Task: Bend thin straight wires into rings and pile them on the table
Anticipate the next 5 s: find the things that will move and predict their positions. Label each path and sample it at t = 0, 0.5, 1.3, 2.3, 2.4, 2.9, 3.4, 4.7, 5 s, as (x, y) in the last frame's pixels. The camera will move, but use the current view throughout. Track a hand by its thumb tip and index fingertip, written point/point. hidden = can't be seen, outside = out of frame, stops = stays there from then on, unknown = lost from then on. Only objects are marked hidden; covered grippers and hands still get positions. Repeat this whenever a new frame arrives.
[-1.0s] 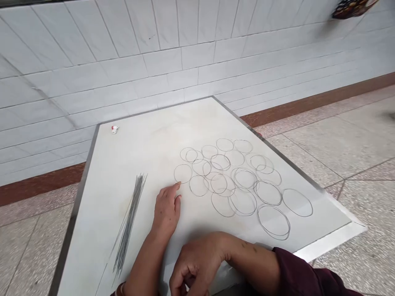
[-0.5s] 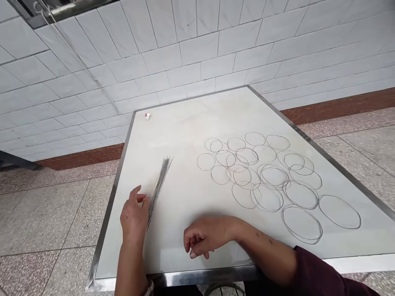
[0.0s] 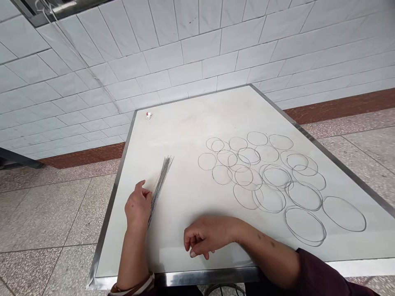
thin straight metal wire: hidden hidden (150, 178) (151, 186) (152, 185) (149, 189) (145, 195) (165, 191) (162, 194)
left hand: (147, 193)/(144, 182) (145, 191)/(145, 181) (138, 191)/(136, 180) (138, 196)/(139, 182) (137, 196)/(139, 182) (134, 203)/(135, 189) (130, 204)/(127, 187) (121, 235)/(119, 221) (142, 233)/(140, 219)
right hand: (193, 260)/(191, 255) (193, 263)/(191, 256) (193, 270)/(191, 256) (193, 265)/(191, 255) (193, 265)/(191, 255) (194, 262)/(191, 254) (193, 263)/(192, 254) (169, 191)/(170, 182) (163, 200)/(165, 192)

